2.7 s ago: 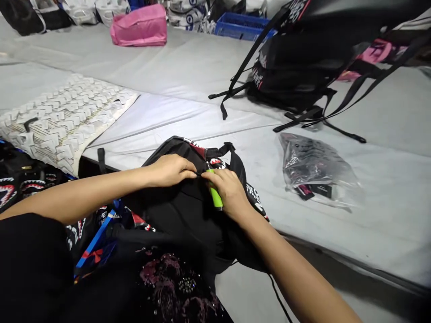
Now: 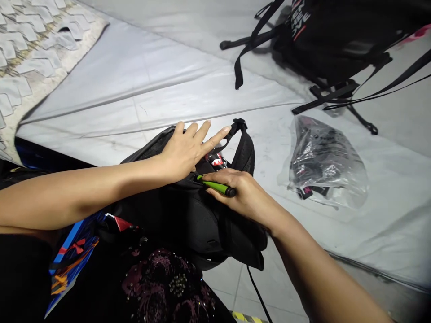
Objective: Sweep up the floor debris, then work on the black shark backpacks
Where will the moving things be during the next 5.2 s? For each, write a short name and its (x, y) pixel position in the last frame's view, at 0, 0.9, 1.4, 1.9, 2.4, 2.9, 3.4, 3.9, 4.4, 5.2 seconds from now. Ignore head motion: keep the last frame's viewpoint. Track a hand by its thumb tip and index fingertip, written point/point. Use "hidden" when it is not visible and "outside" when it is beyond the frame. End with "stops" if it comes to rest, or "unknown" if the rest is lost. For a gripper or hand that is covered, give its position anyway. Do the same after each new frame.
black shark backpack: (192, 199) (188, 197) (187, 198) (186, 206) (187, 212) (182, 209) (173, 205) (173, 203) (175, 201) (181, 201)
green pen-shaped tool: (217, 187) (214, 189) (212, 184) (207, 188) (185, 184) (187, 180) (176, 180) (175, 179) stops
left hand: (193, 165)/(226, 128) (186, 170)/(226, 133) (188, 161)/(222, 132) (166, 168)/(207, 124) (158, 161)/(194, 126) (153, 159)/(174, 117) (153, 153)/(173, 117) (153, 155)/(174, 120) stops
right hand: (208, 187)/(199, 181) (204, 188)/(198, 181) (203, 185)/(196, 179) (198, 186)/(193, 181) (177, 185)/(173, 178) (174, 180)/(170, 174) (166, 177)/(163, 172) stops

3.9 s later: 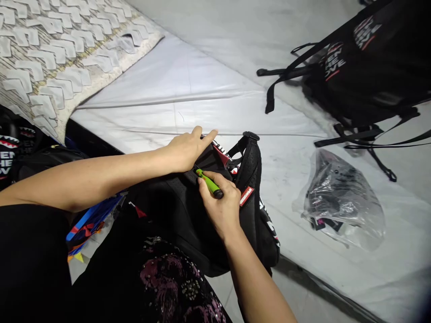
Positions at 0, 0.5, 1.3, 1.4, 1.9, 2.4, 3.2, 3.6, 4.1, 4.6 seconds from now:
black shark backpack: (201, 206) (204, 205) (209, 206) (209, 207) (209, 207) (208, 207) (211, 208) (209, 211) (227, 223) (205, 201)
green pen-shaped tool: (210, 184) (210, 183) (209, 181) (210, 182) (212, 182) (212, 184) (211, 187) (253, 222) hidden hidden
left hand: (190, 158)/(216, 130) (189, 157)/(215, 131) (189, 157)/(215, 131) (190, 157)/(215, 130) (190, 157)/(215, 129) (191, 155)/(217, 129) (191, 157)/(214, 124) (194, 155)/(216, 120) (197, 158)/(210, 121) (199, 153)/(216, 120)
right hand: (201, 179)/(199, 175) (202, 178)/(200, 174) (202, 178)/(201, 173) (201, 178)/(200, 173) (202, 181)/(201, 172) (203, 181)/(201, 174) (201, 183)/(201, 175) (246, 215)/(246, 204) (324, 209)/(319, 212) (316, 227)/(316, 227)

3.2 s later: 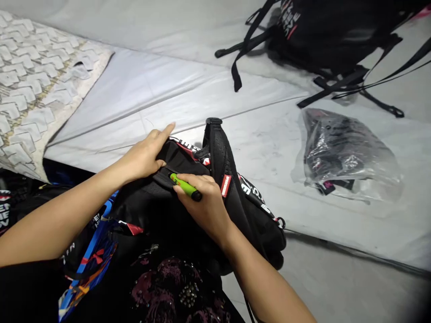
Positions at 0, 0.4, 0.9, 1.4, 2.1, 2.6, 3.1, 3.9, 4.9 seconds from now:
black shark backpack: (197, 206) (215, 212) (237, 225) (212, 209) (217, 272) (163, 256) (181, 225) (176, 225) hidden
green pen-shaped tool: (186, 187) (217, 216) hidden hidden (304, 240) (213, 208) (184, 174) hidden hidden
black tag with pink logo: hidden hidden hidden (319, 186) (251, 205) (171, 187) hidden hidden hidden
left hand: (164, 161)/(175, 123) (166, 158)/(174, 119) (169, 161)/(171, 121) (169, 155)/(175, 119) (184, 168)/(184, 139) (174, 191)/(168, 190) (155, 178)/(142, 152) (144, 173)/(140, 153) unknown
right hand: (176, 185)/(172, 177) (209, 210)/(204, 199) (325, 173)/(321, 178) (323, 195)/(323, 195) (277, 204)/(247, 206) (201, 191)/(188, 192) (190, 173)/(183, 176) (159, 165)/(156, 166) unknown

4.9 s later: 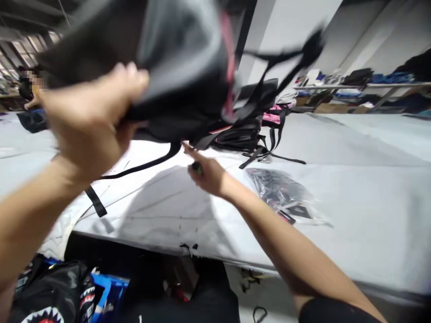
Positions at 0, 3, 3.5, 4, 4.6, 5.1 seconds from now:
black shark backpack: (148, 63) hidden (186, 144) stops
black shark backpack: hidden hidden outside (159, 246) (164, 246) (167, 238)
green pen-shaped tool: (197, 168) hidden (172, 248) (241, 231) (215, 210) (228, 292)

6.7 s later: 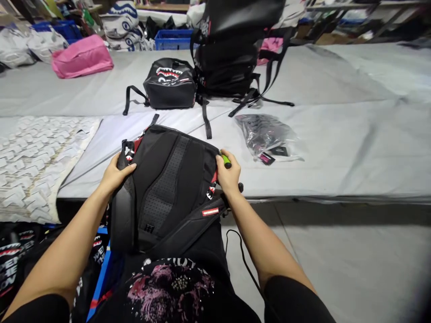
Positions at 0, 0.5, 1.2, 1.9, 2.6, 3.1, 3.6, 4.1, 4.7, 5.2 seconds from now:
black shark backpack: (168, 187) (166, 186) (164, 184) (168, 177) (162, 174) (161, 172) (161, 173) (160, 170) (159, 172) (163, 179)
green pen-shaped tool: (226, 161) (204, 150) (206, 155) (227, 150) (217, 175) (211, 167) (208, 165) (206, 162) (204, 163) (208, 173)
left hand: (136, 164)/(124, 152) (147, 173)/(139, 156) (190, 175)/(189, 166) (190, 175)/(189, 164) (192, 178)/(189, 176) (191, 177)/(189, 176) (191, 177)/(191, 176) (191, 177)/(191, 175) (192, 177)/(193, 173) (180, 170)/(180, 161)
right hand: (216, 157)/(217, 152) (194, 151)/(200, 140) (197, 154)/(203, 148) (216, 149)/(216, 143) (204, 172)/(204, 178) (197, 169)/(200, 175) (195, 167)/(201, 176) (192, 166)/(201, 174) (192, 168)/(199, 174) (197, 172)/(194, 164)

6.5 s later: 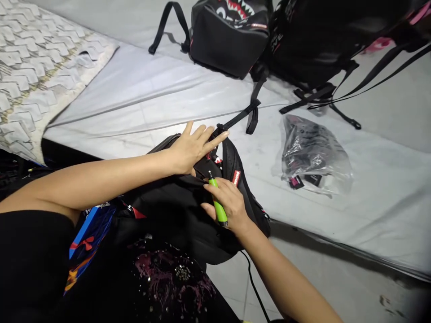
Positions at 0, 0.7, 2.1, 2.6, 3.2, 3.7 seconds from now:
black shark backpack: (199, 199) (201, 194) (195, 190) (197, 189) (193, 195) (202, 199)
green pen-shaped tool: (218, 202) (215, 179) (212, 183) (216, 180) (212, 183) (193, 180)
left hand: (196, 171)/(226, 132) (199, 162)/(218, 135) (200, 162)/(221, 134) (203, 164)/(221, 136) (182, 167)/(204, 126) (168, 160)/(197, 126)
right hand: (201, 202)/(202, 187) (210, 181)/(203, 173) (205, 181)/(203, 180) (213, 184)/(198, 177) (206, 184)/(195, 176) (188, 182)/(179, 172)

